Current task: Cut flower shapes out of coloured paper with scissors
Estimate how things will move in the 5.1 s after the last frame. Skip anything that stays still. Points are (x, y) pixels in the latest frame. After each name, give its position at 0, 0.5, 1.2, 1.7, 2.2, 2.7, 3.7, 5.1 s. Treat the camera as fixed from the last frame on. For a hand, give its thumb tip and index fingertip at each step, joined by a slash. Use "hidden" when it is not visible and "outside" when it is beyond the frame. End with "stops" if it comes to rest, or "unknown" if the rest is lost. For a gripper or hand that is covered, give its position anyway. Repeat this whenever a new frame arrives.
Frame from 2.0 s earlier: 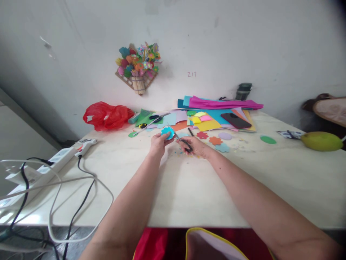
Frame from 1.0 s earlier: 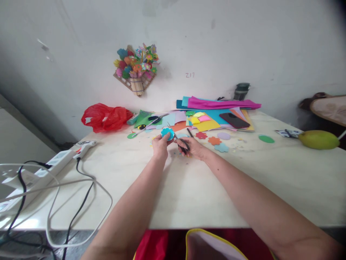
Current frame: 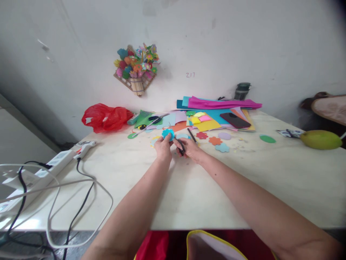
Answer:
blue paper flower: (168, 135) (168, 135) (168, 135) (168, 135) (167, 134) (166, 135) (177, 145) (169, 134)
black-handled scissors: (178, 142) (178, 142) (177, 142) (178, 142) (178, 142) (182, 139) (186, 135) (186, 140)
left hand: (171, 133)/(170, 136) (171, 134)/(170, 137) (171, 134)/(170, 136) (171, 133)/(170, 135) (170, 133)/(170, 134) (170, 134)/(169, 134) (180, 146)/(180, 146) (171, 135)/(170, 134)
right hand: (173, 142)/(175, 146) (171, 143)/(172, 144) (171, 143)/(172, 144) (170, 143)/(173, 145) (171, 144)/(174, 146) (175, 142)/(177, 141) (181, 142)/(183, 134) (182, 143)/(186, 145)

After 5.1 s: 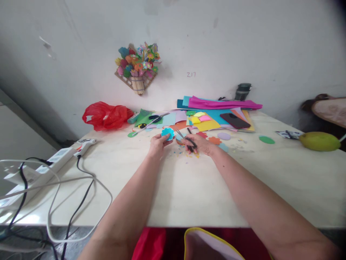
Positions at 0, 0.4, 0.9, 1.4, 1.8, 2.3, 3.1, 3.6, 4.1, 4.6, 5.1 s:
right hand: (181, 143)/(185, 145) (180, 145)/(183, 147) (178, 145)/(183, 146) (178, 145)/(182, 146) (177, 146)/(182, 146) (178, 147)/(181, 146) (181, 147)/(181, 146) (182, 146)/(182, 148) (184, 148)/(183, 149) (184, 148)/(184, 150) (184, 151)/(182, 149)

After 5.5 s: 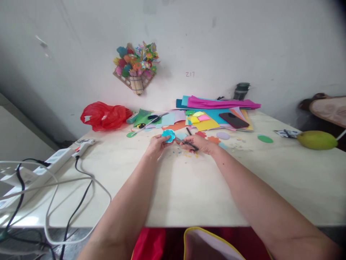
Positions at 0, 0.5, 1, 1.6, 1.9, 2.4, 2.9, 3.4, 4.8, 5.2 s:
blue paper flower: (169, 136) (169, 133) (169, 133) (169, 132) (172, 132) (175, 134) (176, 138) (173, 137) stops
black-handled scissors: (184, 142) (182, 139) (179, 139) (179, 138) (187, 132) (189, 130) (187, 131) (185, 135) (183, 140) (181, 140)
left hand: (171, 136)/(171, 136) (172, 134)/(171, 132) (172, 133)/(168, 135) (172, 133)/(169, 136) (174, 133)/(171, 134) (178, 135)/(175, 135) (177, 136)/(175, 136) (174, 135)/(171, 137) stops
right hand: (182, 149)/(181, 148) (180, 146)/(180, 144) (175, 139)/(178, 143) (174, 138)/(177, 143) (177, 134)/(184, 131) (181, 135)/(185, 130) (182, 138)/(184, 131) (180, 140)/(182, 140) (181, 146)/(183, 147) (178, 143)/(180, 146)

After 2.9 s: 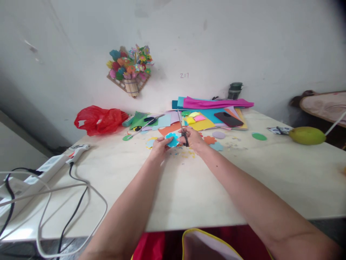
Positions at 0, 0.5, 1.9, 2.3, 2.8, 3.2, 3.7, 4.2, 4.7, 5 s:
black-handled scissors: (183, 132) (181, 136) (179, 142) (178, 142) stops
left hand: (173, 137)/(171, 138) (170, 137)/(167, 139) (170, 138)/(168, 139) (170, 136)/(166, 138) stops
right hand: (178, 139)/(180, 132) (176, 141)/(178, 141) (178, 147)/(180, 148) (174, 144)/(177, 147) (172, 141)/(174, 147) (172, 141)/(174, 146) (170, 142)/(174, 146) (170, 142)/(173, 146) (168, 145)/(172, 146) (168, 145)/(172, 146)

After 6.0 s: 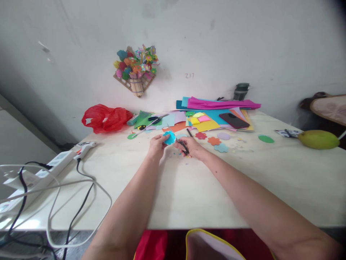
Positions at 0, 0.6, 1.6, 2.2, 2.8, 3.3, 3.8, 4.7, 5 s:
blue paper flower: (169, 138) (174, 142) (177, 147) (179, 149) (177, 145) (175, 141) (170, 138) stops
black-handled scissors: (180, 142) (188, 132) (185, 135) (184, 136) (185, 134) (188, 131) (184, 139) stops
left hand: (170, 135)/(165, 138) (176, 139)/(172, 142) (180, 143)/(175, 145) (182, 147)/(178, 147) (181, 145)/(178, 145) (178, 141)/(177, 141) (174, 138)/(172, 137) stops
right hand: (174, 146)/(177, 146) (181, 139)/(185, 134) (182, 143)/(182, 135) (181, 145)/(179, 136) (182, 142)/(182, 134) (180, 138)/(185, 133) (179, 143)/(183, 145) (181, 147)/(184, 148) (180, 147)/(183, 148)

